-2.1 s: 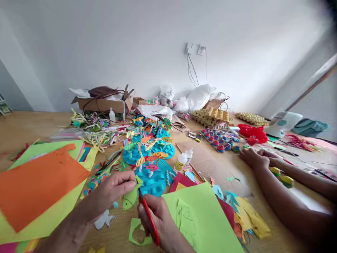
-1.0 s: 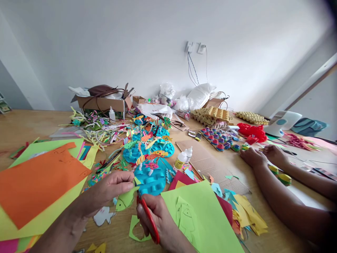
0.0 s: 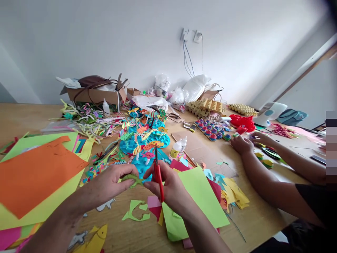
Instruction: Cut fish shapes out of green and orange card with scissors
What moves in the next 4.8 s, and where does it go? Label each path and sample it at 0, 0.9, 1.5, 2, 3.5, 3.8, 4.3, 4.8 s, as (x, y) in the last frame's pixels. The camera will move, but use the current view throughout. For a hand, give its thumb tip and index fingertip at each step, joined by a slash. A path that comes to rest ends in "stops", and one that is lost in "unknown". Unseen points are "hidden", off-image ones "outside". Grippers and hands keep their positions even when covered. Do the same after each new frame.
red-handled scissors: (158, 174) (163, 167) (157, 174) (169, 202) (205, 199) (199, 198) (188, 192) (196, 195)
small green fish cutout: (133, 180) (133, 167) (139, 172) (101, 209) hidden hidden (74, 239) (74, 239)
left hand: (135, 180)/(138, 185) (134, 164)/(131, 171) (138, 170)/(135, 176) (99, 203)/(99, 210) (147, 208)/(152, 204) (163, 206)/(166, 193) (179, 211)/(178, 192) (176, 206)/(176, 190)
right hand: (143, 182)/(147, 178) (148, 171)/(153, 168) (140, 181)/(148, 176) (158, 209)/(162, 211) (198, 199)/(206, 205) (199, 203)/(199, 202) (191, 199)/(187, 195) (193, 201)/(193, 199)

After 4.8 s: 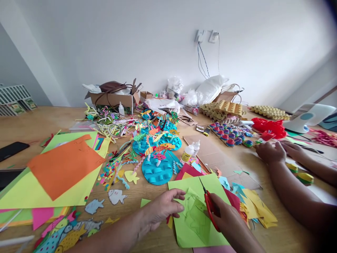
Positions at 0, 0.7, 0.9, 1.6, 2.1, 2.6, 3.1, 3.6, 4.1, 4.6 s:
red-handled scissors: (209, 204) (202, 188) (205, 177) (177, 169) (168, 192) (159, 194) (159, 194) (161, 193) (162, 195) (164, 196)
green card piece with fish outline: (192, 207) (183, 197) (174, 187) (155, 162) (139, 149) (141, 150) (143, 152) (144, 153) (145, 155) (146, 157)
left hand: (188, 211)/(188, 196) (182, 209)/(184, 208) (174, 190)/(176, 189) (156, 163)/(162, 152) (146, 156)/(145, 156) (147, 156)/(148, 154) (150, 157)/(151, 156) (151, 158)/(154, 155) (151, 161)/(154, 162) (153, 163)/(156, 165)
right hand: (206, 210)/(206, 208) (191, 192)/(194, 194) (189, 178)/(191, 177) (163, 172)/(168, 169) (161, 186)/(168, 197) (153, 187)/(159, 199) (153, 186)/(158, 201) (152, 184)/(160, 202) (155, 187)/(164, 204) (155, 186)/(164, 204)

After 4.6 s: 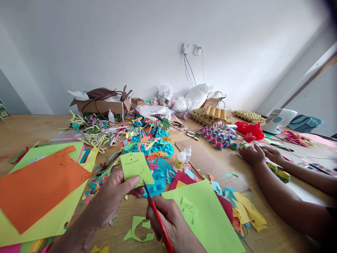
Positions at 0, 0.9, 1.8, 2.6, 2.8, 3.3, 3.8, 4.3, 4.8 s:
green card piece with fish outline: (136, 169) (137, 171) (139, 176) (142, 175) (142, 175) (142, 176) stops
left hand: (143, 177)/(147, 178) (142, 179)/(142, 188) (141, 185)/(136, 191) (143, 181)/(140, 187) (142, 182)/(140, 188) (143, 183)/(141, 190) (143, 184)/(142, 192) (145, 178)/(151, 175) (145, 179)/(149, 170)
right hand: (146, 203)/(156, 223) (148, 206)/(158, 224) (149, 207)/(160, 224) (150, 207)/(160, 223) (150, 207)/(161, 224) stops

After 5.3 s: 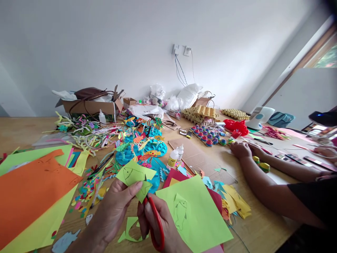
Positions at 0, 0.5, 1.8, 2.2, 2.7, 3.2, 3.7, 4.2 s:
green card piece with fish outline: (136, 179) (136, 183) (135, 185) (135, 187) (136, 187) (137, 188) (136, 189) (137, 192)
left hand: (145, 178)/(145, 175) (133, 176)/(131, 167) (139, 180)/(134, 174) (140, 180)/(135, 174) (141, 182)/(138, 175) (139, 180)/(137, 176) (138, 181)/(136, 176) (137, 185)/(138, 177)
right hand: (145, 200)/(138, 219) (150, 199)/(145, 220) (145, 202)/(144, 222) (145, 205)/(141, 227) (145, 204)/(138, 225) (144, 206)/(140, 227) (143, 207)/(141, 228) (141, 208)/(138, 228)

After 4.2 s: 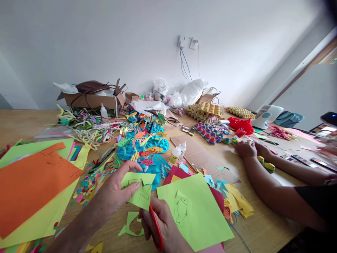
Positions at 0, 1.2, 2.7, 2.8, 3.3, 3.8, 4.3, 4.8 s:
red-handled scissors: (154, 220) (152, 221) (160, 212) (158, 212) (153, 211) (153, 211) (152, 212) (151, 214)
green card piece with fish outline: (138, 188) (135, 194) (144, 181) (142, 181) (134, 183) stops
left hand: (139, 182)/(139, 174) (136, 187)/(142, 173) (145, 173)/(150, 176) (146, 175)/(151, 173) (146, 175)/(150, 170) (145, 179)/(153, 173) (143, 182)/(150, 180) (143, 178)/(149, 176)
right hand: (142, 206)/(138, 225) (140, 206)/(143, 228) (152, 196)/(147, 218) (151, 197)/(148, 218) (147, 201)/(146, 220) (146, 202)/(147, 221) (144, 202)/(150, 221) (142, 207)/(149, 223)

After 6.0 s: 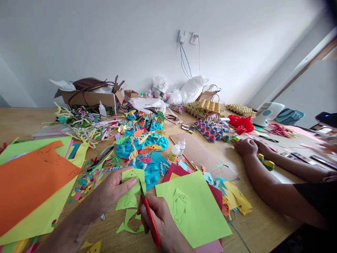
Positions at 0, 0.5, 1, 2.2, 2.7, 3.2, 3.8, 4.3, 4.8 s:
green card piece with fish outline: (131, 188) (130, 189) (128, 190) (129, 193) (128, 198) (127, 197) (128, 199) (127, 204) (123, 206)
left hand: (141, 179)/(146, 181) (140, 180)/(145, 182) (140, 181)/(147, 179) (140, 181)/(141, 186) (140, 185)/(143, 189) (139, 179)/(137, 187) (141, 180)/(138, 189) (141, 184)/(139, 192) (137, 187)/(129, 195)

